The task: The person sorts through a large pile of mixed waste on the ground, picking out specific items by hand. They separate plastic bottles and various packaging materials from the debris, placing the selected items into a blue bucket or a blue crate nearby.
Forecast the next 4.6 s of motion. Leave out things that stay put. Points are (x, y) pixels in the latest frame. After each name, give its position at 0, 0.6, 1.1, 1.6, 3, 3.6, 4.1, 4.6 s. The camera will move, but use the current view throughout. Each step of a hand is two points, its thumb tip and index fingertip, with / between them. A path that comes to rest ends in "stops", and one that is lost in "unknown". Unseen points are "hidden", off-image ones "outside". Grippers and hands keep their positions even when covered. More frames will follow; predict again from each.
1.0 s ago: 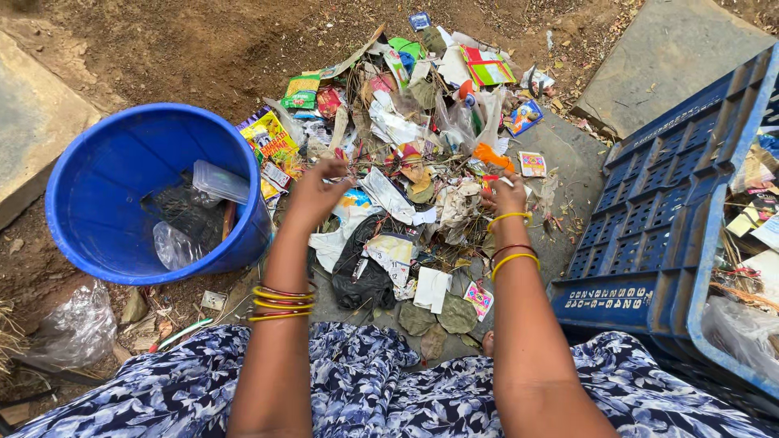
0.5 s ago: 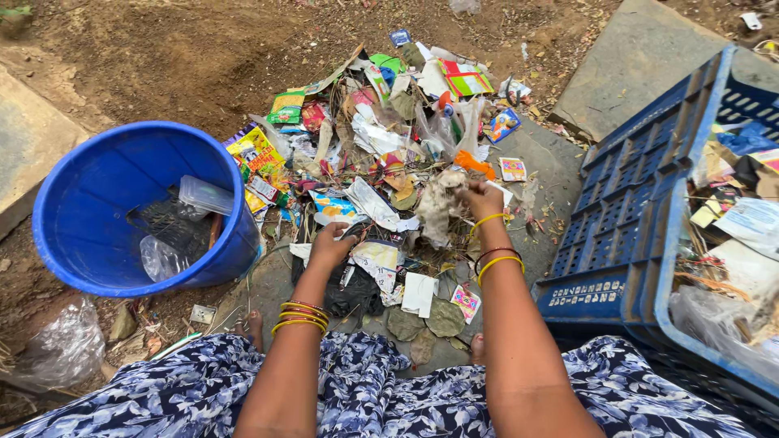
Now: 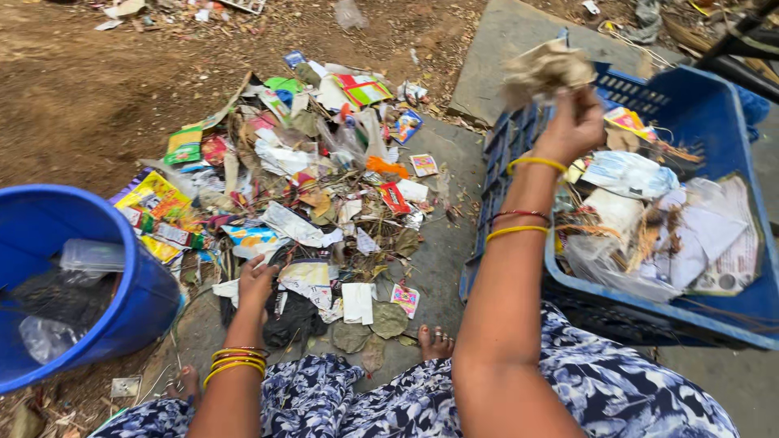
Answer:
crumpled beige paper: (548, 71) (587, 182) stops
white and yellow paper scrap: (307, 281) (307, 281) (318, 273) (328, 196) hidden hidden hidden hidden
black plastic bag: (287, 316) (287, 316) (287, 316) (287, 316) (287, 316) (314, 276) (313, 280) (329, 255)
folded white paper: (358, 303) (358, 303) (358, 303) (358, 303) (358, 303) (358, 303) (358, 303) (354, 266)
left hand: (279, 266)/(263, 255) (288, 275)/(282, 267) (303, 280)/(296, 271) (278, 263)/(267, 255) (274, 283)/(231, 292) (320, 275)/(284, 257) (312, 276)/(271, 271) (350, 277)/(329, 275)
right hand: (557, 92)/(574, 85) (396, 179)/(395, 165) (348, 267)/(346, 247) (359, 192)/(360, 191) (412, 228)/(415, 227) (380, 243)/(388, 243) (385, 285)/(417, 254) (346, 283)/(349, 277)

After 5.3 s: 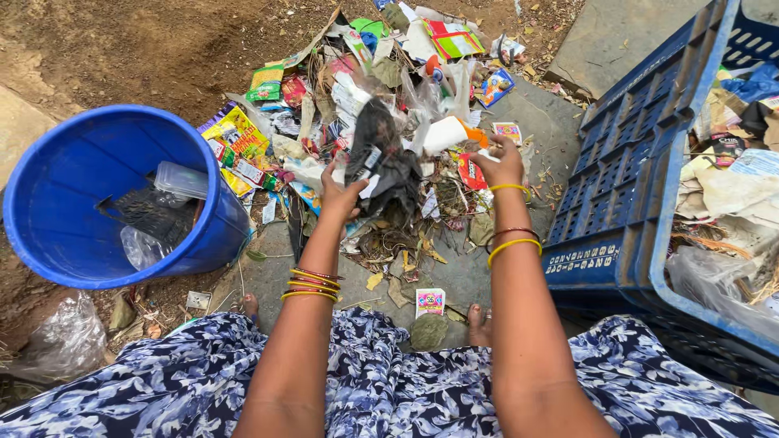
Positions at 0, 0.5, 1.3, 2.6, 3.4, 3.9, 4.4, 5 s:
black plastic bag: (383, 164) (373, 192) (559, 28) (742, 113) stops
white carry bag: hidden hidden (326, 232) (334, 222) (337, 184) (453, 55) outside outside
folded white paper: (444, 134) (442, 150) stops
left hand: (366, 183)/(334, 164) (347, 211)/(330, 184) (342, 204)/(329, 181) (295, 219)/(287, 212) (323, 192)/(336, 181) (334, 154)/(338, 101) (320, 171)/(340, 135) (356, 180)/(368, 150)
right hand: (470, 157)/(491, 136) (405, 191)/(406, 182) (606, 66)/(619, 40) (436, 209)/(438, 197) (389, 220)/(396, 202) (480, 116)/(482, 110) (736, 130)/(726, 127) (755, 127)/outside

